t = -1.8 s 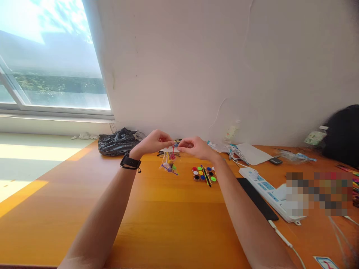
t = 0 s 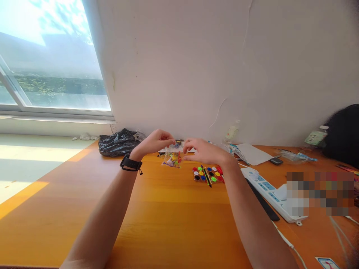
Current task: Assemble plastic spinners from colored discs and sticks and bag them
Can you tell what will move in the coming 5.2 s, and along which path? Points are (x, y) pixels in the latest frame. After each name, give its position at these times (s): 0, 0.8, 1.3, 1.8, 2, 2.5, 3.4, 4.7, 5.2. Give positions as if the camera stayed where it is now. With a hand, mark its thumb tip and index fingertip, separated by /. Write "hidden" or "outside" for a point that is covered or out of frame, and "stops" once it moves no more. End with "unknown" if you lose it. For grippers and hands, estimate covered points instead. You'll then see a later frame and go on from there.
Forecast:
clear bag of colored spinners: (172, 157) (180, 152) (180, 153) (179, 155) (178, 154) (179, 153) stops
red plastic spinner: (180, 159) (183, 153) (185, 155) (183, 158) (182, 158) (184, 157) (185, 151) (187, 155) (185, 154)
left hand: (178, 142)/(172, 148) (176, 136)/(172, 141) (175, 135)/(171, 137) (175, 133)/(174, 133) (176, 132)/(173, 133) (172, 135)/(172, 132) (176, 133)/(173, 132) (185, 137)/(184, 134) (176, 136)/(171, 138)
right hand: (183, 157)/(185, 156) (189, 135)/(190, 136) (191, 136)/(190, 138) (191, 133)/(188, 131) (190, 136)/(187, 130) (194, 135)/(191, 133) (192, 132)/(191, 127) (183, 139)/(181, 141) (194, 133)/(193, 135)

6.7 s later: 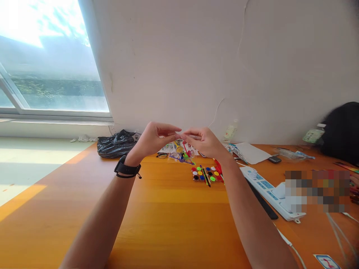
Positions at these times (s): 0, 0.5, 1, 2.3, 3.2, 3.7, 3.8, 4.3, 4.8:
clear bag of colored spinners: (181, 151) (179, 154) (178, 157) (180, 159) (175, 159) (185, 163) (184, 163) (215, 157) (217, 157)
red plastic spinner: (187, 152) (184, 155) (184, 159) (186, 161) (180, 159) hidden hidden hidden hidden
left hand: (183, 137)/(182, 133) (179, 140)/(176, 142) (176, 141)/(172, 144) (176, 143)/(172, 146) (181, 143)/(177, 147) (167, 154)/(166, 154) (166, 155)/(165, 155) (165, 157)/(164, 156) (165, 160)/(164, 159)
right hand: (182, 138)/(178, 138) (184, 140)/(184, 145) (188, 138)/(187, 144) (188, 145)/(185, 147) (184, 144)/(179, 147) (183, 153)/(185, 155) (184, 151)/(186, 153) (206, 147)/(205, 148) (215, 164)/(217, 159)

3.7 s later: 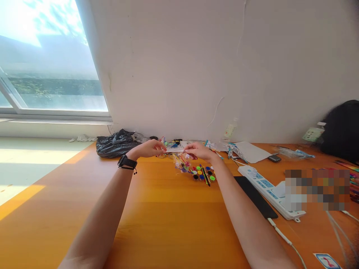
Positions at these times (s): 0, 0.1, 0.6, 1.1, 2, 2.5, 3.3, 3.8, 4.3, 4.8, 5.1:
clear bag of colored spinners: (185, 162) (184, 162) (215, 157) (217, 156) (217, 155) (215, 155) (215, 155) (215, 155) (215, 155) hidden hidden
empty clear plastic bag: hidden hidden (141, 137) (141, 137) (141, 137) (141, 139) (141, 138) (141, 138) (125, 133) (171, 139) (176, 141)
crumpled clear plastic packet: hidden hidden hidden hidden hidden (150, 140) (150, 140) (150, 140) (154, 152) (152, 154) (152, 154)
left hand: (167, 153)/(166, 154) (165, 154)/(165, 155) (164, 157)/(163, 156) (165, 160)/(164, 158) (149, 156)/(151, 150) (146, 144)/(142, 139) (149, 144)/(145, 142) (141, 136)/(138, 131) (131, 130)/(125, 123) (162, 145)/(166, 132) (169, 147)/(171, 129)
right hand: (183, 153)/(185, 154) (184, 150)/(186, 152) (205, 146)/(205, 147) (215, 163)/(217, 158) (222, 158)/(223, 154) (218, 151)/(218, 149) (218, 150)/(216, 149) (215, 148)/(214, 148) (211, 147)/(210, 146) (190, 137)/(188, 134) (181, 142)/(181, 142)

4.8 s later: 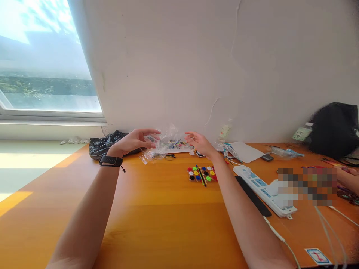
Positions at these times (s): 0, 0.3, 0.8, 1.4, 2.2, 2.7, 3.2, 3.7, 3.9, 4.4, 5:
empty clear plastic bag: (167, 140) (172, 142) (170, 135) (173, 139) (174, 144) (177, 142) (175, 138) (178, 144) (178, 144) (174, 147) (137, 187)
left hand: (157, 146)/(161, 133) (165, 148)/(167, 130) (158, 128)/(158, 122) (160, 127)/(161, 125) (181, 162)/(177, 120) (173, 157)/(178, 133) (169, 151)/(172, 127) (176, 155)/(182, 129) (175, 156)/(181, 128) (168, 159)/(170, 135) (128, 201)/(136, 171)
right hand: (186, 138)/(184, 134) (177, 143)/(177, 143) (183, 133)/(184, 135) (184, 134)/(189, 128) (176, 143)/(173, 136) (182, 145)/(182, 137) (183, 128)/(184, 135) (184, 128)/(174, 139) (185, 128)/(171, 137) (192, 130)/(187, 138) (193, 174)/(193, 175)

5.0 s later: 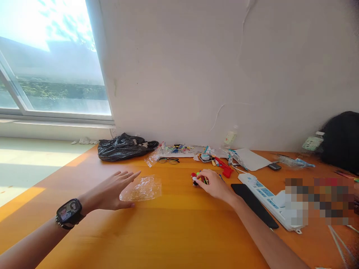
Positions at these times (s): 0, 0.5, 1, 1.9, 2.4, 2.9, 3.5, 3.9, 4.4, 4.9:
empty clear plastic bag: (142, 189) (121, 185) stops
black plastic disc: (195, 183) (193, 185) (185, 194) (183, 197) (181, 193) stops
black plastic stick: hidden hidden (204, 182) (205, 179) (193, 180) (189, 182) (183, 192) stops
left hand: (133, 203)/(142, 174) (168, 207)/(172, 185) (185, 197)/(188, 194) (184, 200)/(184, 199) (181, 196)/(182, 195) (179, 195)/(181, 192) (184, 197)/(184, 195) stops
right hand: (197, 180)/(197, 181) (194, 185)/(194, 186) (208, 176)/(208, 179) (205, 177)/(204, 179) (196, 179)/(195, 181) (192, 183)/(194, 184) (186, 195)/(183, 197) stops

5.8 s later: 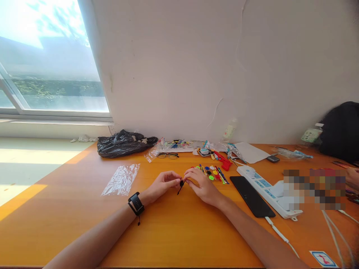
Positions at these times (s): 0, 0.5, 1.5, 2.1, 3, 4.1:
black plastic disc: (182, 183) (181, 177) (172, 172) (172, 175) (166, 176) (166, 174)
black plastic stick: (180, 188) (182, 177) (175, 172) (175, 175) hidden (166, 174)
blue plastic disc: (201, 177) (201, 177) (201, 177) (201, 177) (201, 176) (183, 190)
left hand: (184, 181)/(183, 184) (182, 177)/(180, 177) (171, 165)/(173, 169) (178, 178)/(176, 178) (168, 182)/(177, 173) (184, 195)/(187, 193)
right hand: (188, 180)/(184, 182) (189, 177)/(183, 172) (200, 164)/(196, 184) (203, 162)/(203, 168) (202, 176)/(203, 177) (200, 171)/(198, 174)

